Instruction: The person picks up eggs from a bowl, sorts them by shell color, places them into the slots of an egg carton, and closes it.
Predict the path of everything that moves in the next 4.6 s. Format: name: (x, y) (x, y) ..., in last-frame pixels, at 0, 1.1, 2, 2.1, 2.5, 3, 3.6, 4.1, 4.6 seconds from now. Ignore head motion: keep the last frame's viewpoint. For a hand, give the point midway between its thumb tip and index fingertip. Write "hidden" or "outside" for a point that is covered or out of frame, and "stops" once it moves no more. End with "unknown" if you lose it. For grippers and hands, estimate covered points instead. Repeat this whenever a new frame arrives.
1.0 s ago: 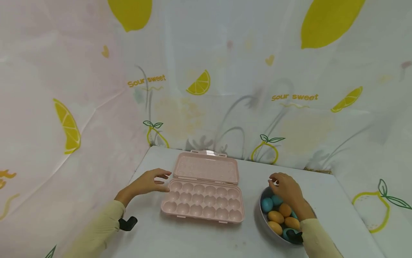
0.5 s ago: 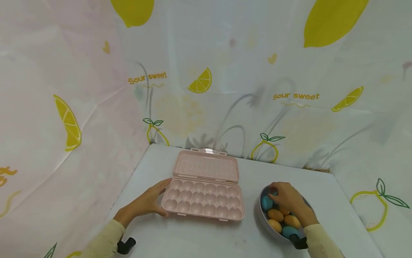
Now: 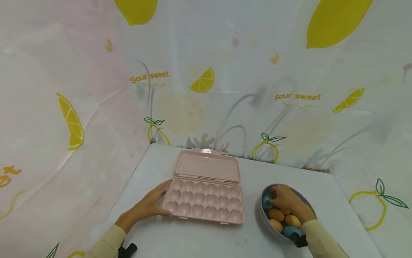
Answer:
blue egg: (267, 202) (267, 206) (266, 202) (266, 201) (268, 196) (263, 184) (234, 174) (208, 173) (190, 175)
right hand: (265, 200) (264, 201) (265, 204) (265, 204) (266, 198) (258, 186) (229, 176) (202, 175) (184, 177)

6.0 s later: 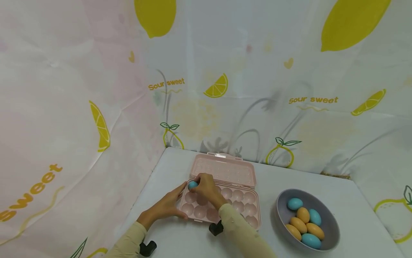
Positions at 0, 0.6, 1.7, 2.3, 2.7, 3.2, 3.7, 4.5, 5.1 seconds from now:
blue egg: (295, 204) (295, 204) (295, 204) (295, 204) (293, 204) (292, 204) (291, 203) (287, 193) (268, 185)
right hand: (189, 188) (197, 185) (271, 183) (288, 194) (289, 202) (288, 208) (289, 208) (281, 195) (263, 186)

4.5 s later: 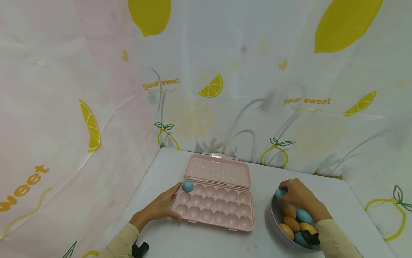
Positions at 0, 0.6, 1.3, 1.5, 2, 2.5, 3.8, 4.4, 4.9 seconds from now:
blue egg: (281, 193) (262, 186) (231, 182) (225, 182) (211, 181) (205, 182) (199, 188) stops
right hand: (275, 196) (257, 187) (227, 184) (219, 185) (206, 183) (199, 184) (194, 188) (207, 187) (232, 184)

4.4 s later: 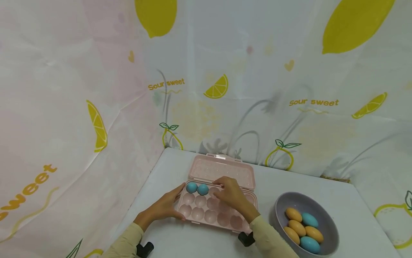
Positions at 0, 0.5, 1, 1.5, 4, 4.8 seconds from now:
blue egg: (310, 220) (310, 220) (310, 220) (310, 220) (305, 212) (286, 186)
right hand: (211, 188) (236, 186) (266, 189) (290, 195) (306, 212) (281, 187)

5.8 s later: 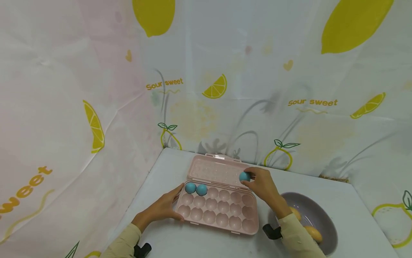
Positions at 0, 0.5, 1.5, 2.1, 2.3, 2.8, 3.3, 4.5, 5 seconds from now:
blue egg: (245, 177) (229, 181) (215, 189) stops
right hand: (239, 178) (223, 182) (209, 190) (209, 192) (210, 191) (226, 191) (253, 197) (302, 238) (302, 244)

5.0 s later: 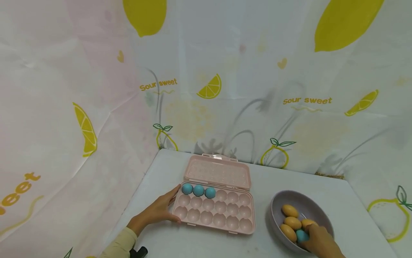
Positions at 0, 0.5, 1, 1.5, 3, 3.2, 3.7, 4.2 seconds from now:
blue egg: (302, 237) (302, 236) (302, 228) (297, 220) (252, 194) (245, 192) (230, 190) (223, 192)
right hand: (299, 242) (300, 241) (297, 228) (290, 222) (248, 195) (240, 193) (225, 191) (218, 194)

